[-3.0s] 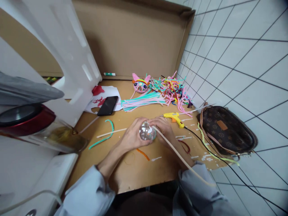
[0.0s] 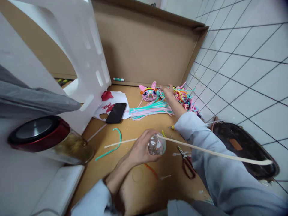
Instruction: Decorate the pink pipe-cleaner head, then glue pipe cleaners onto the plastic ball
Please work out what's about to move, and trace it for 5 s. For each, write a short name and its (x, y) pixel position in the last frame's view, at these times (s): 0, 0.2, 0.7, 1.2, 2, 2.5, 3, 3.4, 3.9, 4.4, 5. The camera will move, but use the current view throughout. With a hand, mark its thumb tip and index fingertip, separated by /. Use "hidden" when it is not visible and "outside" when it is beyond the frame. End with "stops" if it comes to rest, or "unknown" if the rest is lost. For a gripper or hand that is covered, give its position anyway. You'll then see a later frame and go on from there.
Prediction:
clear plastic ball: (157, 145) (157, 145) (153, 141) (156, 141) (155, 143) (155, 142) (152, 137) (152, 137) (152, 138) (152, 138) (150, 137)
long cream pipe cleaner: (214, 154) (201, 158) (189, 152) (188, 171) (189, 176) (188, 176) (199, 130) (195, 107) (193, 113) (191, 128) (186, 112)
left hand: (157, 155)/(158, 134) (158, 155)/(158, 134) (156, 150)/(155, 132) (156, 150)/(160, 136) (156, 151)/(162, 137) (156, 151)/(161, 136) (158, 148)/(151, 127) (158, 148)/(149, 126) (158, 149)/(149, 127) (159, 151)/(150, 128) (156, 146)/(147, 127)

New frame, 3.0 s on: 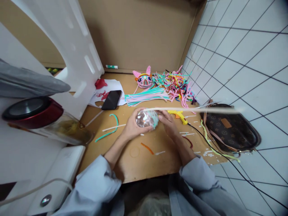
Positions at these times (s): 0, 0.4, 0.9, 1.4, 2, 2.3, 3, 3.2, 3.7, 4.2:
long cream pipe cleaner: (191, 109) (187, 87) (185, 93) (184, 108) (179, 94) (175, 84) (147, 72) (152, 79) (147, 77) (170, 81)
left hand: (152, 128)/(146, 111) (152, 128)/(144, 110) (152, 129)/(144, 110) (153, 130)/(145, 111) (150, 126)/(142, 111) (150, 125)/(143, 111) (148, 120)/(142, 112) (148, 119)/(142, 112) (149, 119)/(141, 111) (151, 123)/(142, 111)
right hand: (157, 117)/(154, 110) (152, 123)/(150, 110) (151, 124)/(149, 111) (150, 125)/(149, 112) (152, 121)/(148, 110) (152, 120)/(148, 110) (150, 121)/(147, 111) (149, 119)/(147, 110) (140, 134)/(148, 109) (140, 132)/(149, 110)

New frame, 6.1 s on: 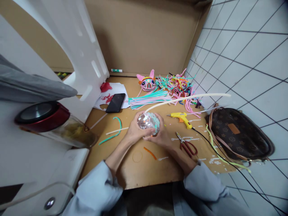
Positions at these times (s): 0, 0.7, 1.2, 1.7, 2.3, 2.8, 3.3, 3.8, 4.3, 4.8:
long cream pipe cleaner: (186, 98) (198, 121) (196, 121) (193, 122) (189, 118) (184, 121) (185, 118) (180, 114) (177, 109) (177, 103)
yellow hot glue gun: (180, 117) (180, 117) (180, 117) (180, 117) (180, 117) (180, 117) (180, 117) (180, 117) (180, 117) (170, 110)
left hand: (155, 130)/(145, 114) (156, 134)/(148, 113) (159, 134)/(147, 112) (156, 130)/(147, 113) (155, 129)/(146, 113) (155, 129)/(146, 114) (155, 129)/(146, 114) (153, 127)/(143, 112) (152, 126)/(142, 112) (151, 124)/(142, 111)
right hand: (142, 139)/(154, 114) (149, 124)/(150, 115) (146, 123)/(147, 115) (144, 131)/(150, 116) (142, 137)/(153, 115) (143, 136)/(151, 115) (142, 138)/(153, 114) (148, 134)/(150, 116) (178, 119)/(186, 117) (169, 115)/(173, 114)

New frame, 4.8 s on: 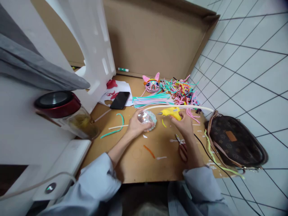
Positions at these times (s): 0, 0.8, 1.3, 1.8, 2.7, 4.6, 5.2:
long cream pipe cleaner: (179, 106) (181, 119) (181, 119) (181, 118) (182, 121) hidden (182, 120)

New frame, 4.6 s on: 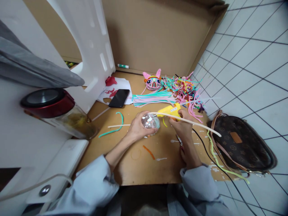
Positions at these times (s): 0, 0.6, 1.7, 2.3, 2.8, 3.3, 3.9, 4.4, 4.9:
long cream pipe cleaner: hidden (184, 120) (183, 118) (186, 118) (184, 120) (184, 121) (181, 115) (184, 116) (193, 130)
yellow hot glue gun: (171, 112) (170, 112) (171, 111) (171, 111) (170, 112) (171, 112) (173, 112) (173, 118) (175, 117)
right hand: (171, 118)/(176, 117) (171, 118)/(176, 117) (171, 118)/(176, 117) (171, 118)/(176, 117) (171, 118)/(176, 118) (172, 118)/(176, 117) (172, 117)/(176, 117) (171, 120)/(176, 120) (162, 118)/(159, 113)

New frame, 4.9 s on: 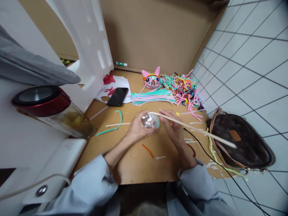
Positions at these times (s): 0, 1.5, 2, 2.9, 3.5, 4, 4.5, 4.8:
long cream pipe cleaner: (193, 128) (200, 132) (186, 161) (169, 160) (165, 156) stops
left hand: (155, 129)/(150, 112) (157, 129)/(151, 114) (155, 128)/(150, 113) (157, 133)/(153, 117) stops
right hand: (161, 117)/(158, 111) (157, 123)/(152, 123) (154, 126)/(150, 125) (155, 124)/(153, 121) (154, 123)/(153, 116) stops

